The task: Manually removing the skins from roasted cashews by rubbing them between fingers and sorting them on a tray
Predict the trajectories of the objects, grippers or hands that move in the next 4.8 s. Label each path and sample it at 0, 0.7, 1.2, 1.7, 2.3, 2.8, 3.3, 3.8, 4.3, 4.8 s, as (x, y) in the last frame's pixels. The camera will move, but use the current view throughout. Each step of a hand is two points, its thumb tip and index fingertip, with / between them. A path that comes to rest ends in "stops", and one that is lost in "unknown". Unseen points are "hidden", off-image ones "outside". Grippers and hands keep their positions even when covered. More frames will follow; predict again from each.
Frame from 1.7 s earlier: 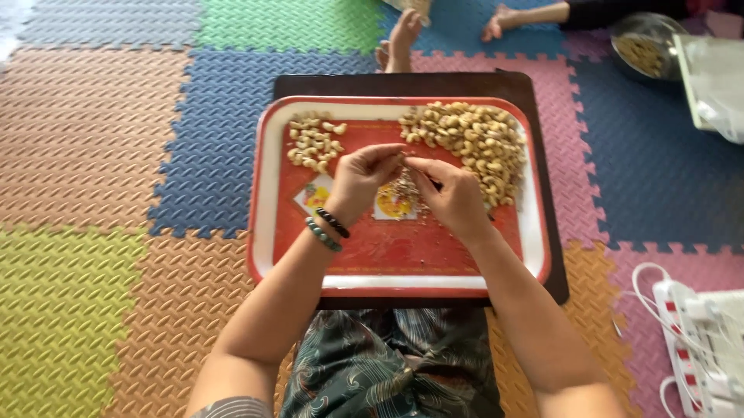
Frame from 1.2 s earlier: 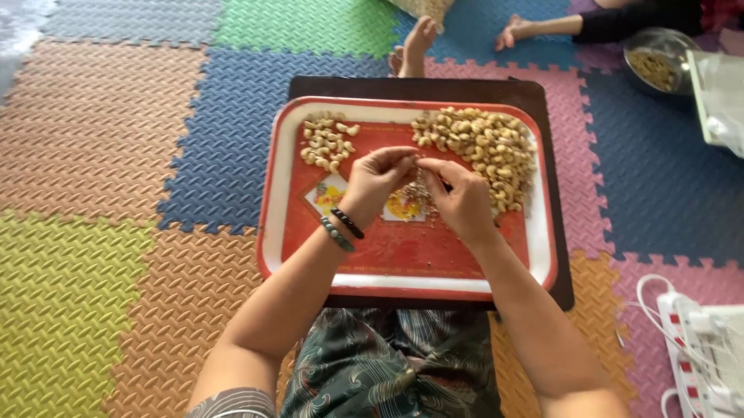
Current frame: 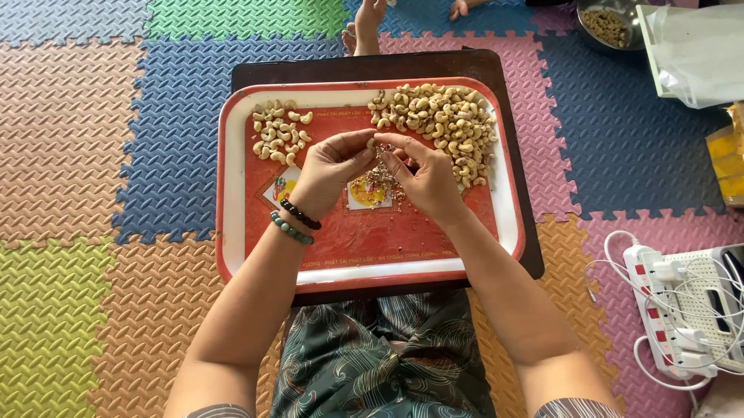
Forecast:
small dark peeling knife: (409, 163) (409, 165) (462, 192) (466, 190) (410, 164) (465, 190) (412, 165) stops

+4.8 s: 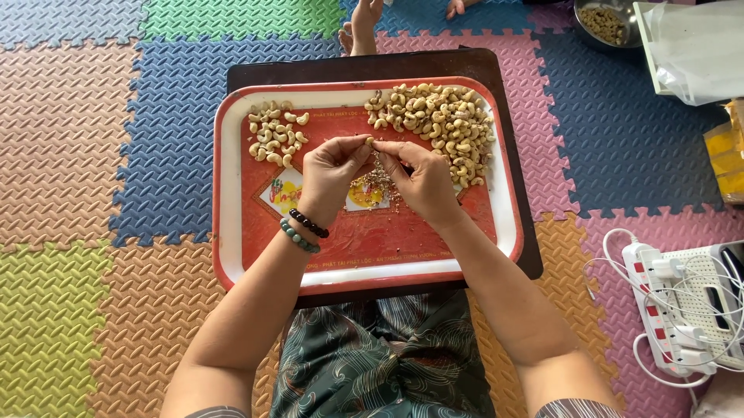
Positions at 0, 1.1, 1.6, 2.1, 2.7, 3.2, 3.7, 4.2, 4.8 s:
small dark peeling knife: (407, 168) (408, 165) (407, 170) (406, 168) (408, 165) (463, 190) (406, 163) stops

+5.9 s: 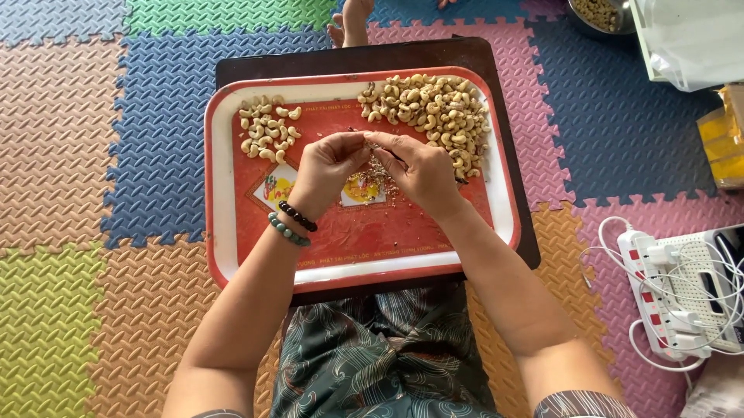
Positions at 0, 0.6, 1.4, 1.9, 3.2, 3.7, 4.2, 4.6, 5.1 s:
small dark peeling knife: (401, 163) (400, 161) (402, 156) hidden (422, 103) (392, 118) (404, 141) (416, 134) (405, 136)
cashew nut: hidden hidden hidden hidden hidden (367, 124) (359, 127) (353, 128) (337, 128)
left hand: (367, 151)/(365, 135) (368, 152)/(366, 135) (362, 146)/(363, 133) (368, 144)/(365, 135) (309, 115)/(285, 84) (355, 134)/(357, 104) (357, 136)/(356, 120) (357, 128)/(352, 117) (333, 134)/(333, 119)
right hand: (374, 150)/(365, 135) (373, 154)/(369, 133) (374, 147)/(364, 130) (386, 144)/(375, 131) (407, 109)/(406, 57) (370, 126)/(375, 78) (379, 130)/(366, 117) (394, 121)/(387, 121) (363, 112)/(354, 85)

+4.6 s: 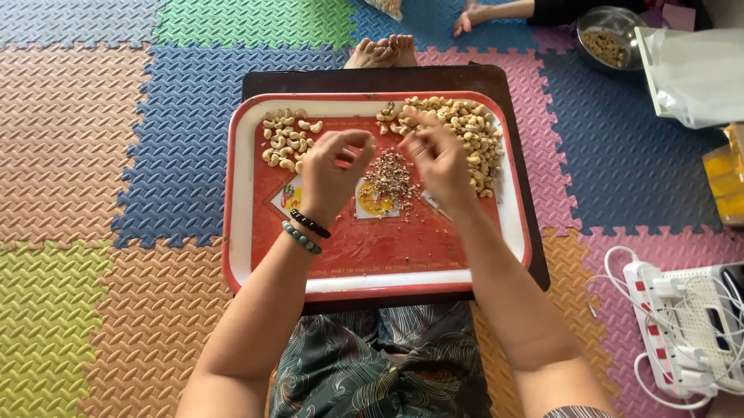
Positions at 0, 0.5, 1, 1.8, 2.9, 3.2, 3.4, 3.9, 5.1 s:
small dark peeling knife: (430, 151) (419, 153) (408, 155) (410, 172) stops
cashew nut: (370, 143) (354, 142) (339, 142) stops
left hand: (373, 144)/(369, 132) (349, 148)/(350, 134) (378, 155)/(380, 138) (377, 158)/(374, 140) stops
right hand: (409, 139)/(402, 138) (378, 129)/(371, 103) (382, 153)/(390, 110) (385, 164)/(379, 143) (387, 155)/(381, 151) (389, 155)/(379, 143) (389, 153)/(379, 147) (383, 160)/(375, 143) (385, 158)/(377, 145)

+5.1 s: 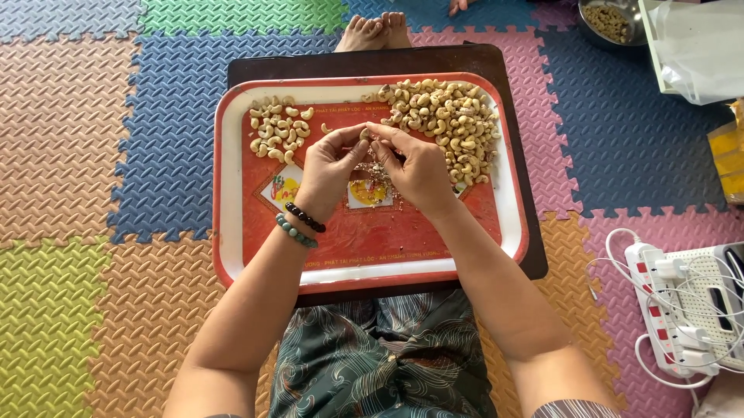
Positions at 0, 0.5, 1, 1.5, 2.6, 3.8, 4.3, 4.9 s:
left hand: (365, 142)/(364, 125) (369, 144)/(367, 129) (368, 143)/(367, 126) (346, 129)/(355, 117) (345, 129)/(357, 123) (348, 128)/(356, 129) (349, 131)/(355, 123) (358, 139)/(355, 117)

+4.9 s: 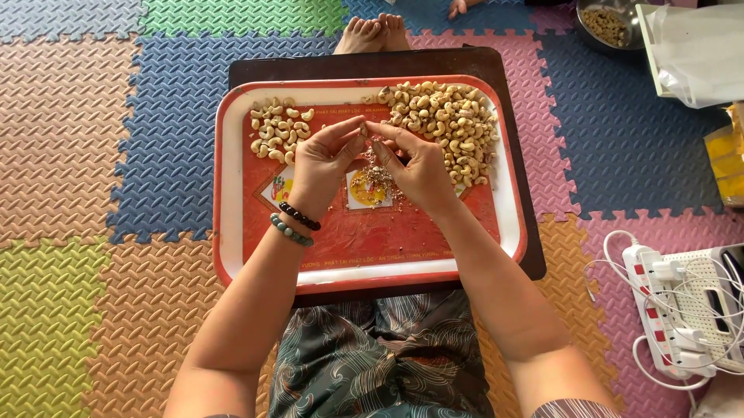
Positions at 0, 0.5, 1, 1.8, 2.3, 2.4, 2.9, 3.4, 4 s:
left hand: (358, 140)/(356, 117) (359, 142)/(359, 121) (358, 135)/(355, 116) (362, 137)/(359, 120) (360, 137)/(357, 118) (361, 136)/(358, 118) (356, 133)/(360, 119) (354, 135)/(363, 129) (359, 140)/(365, 129)

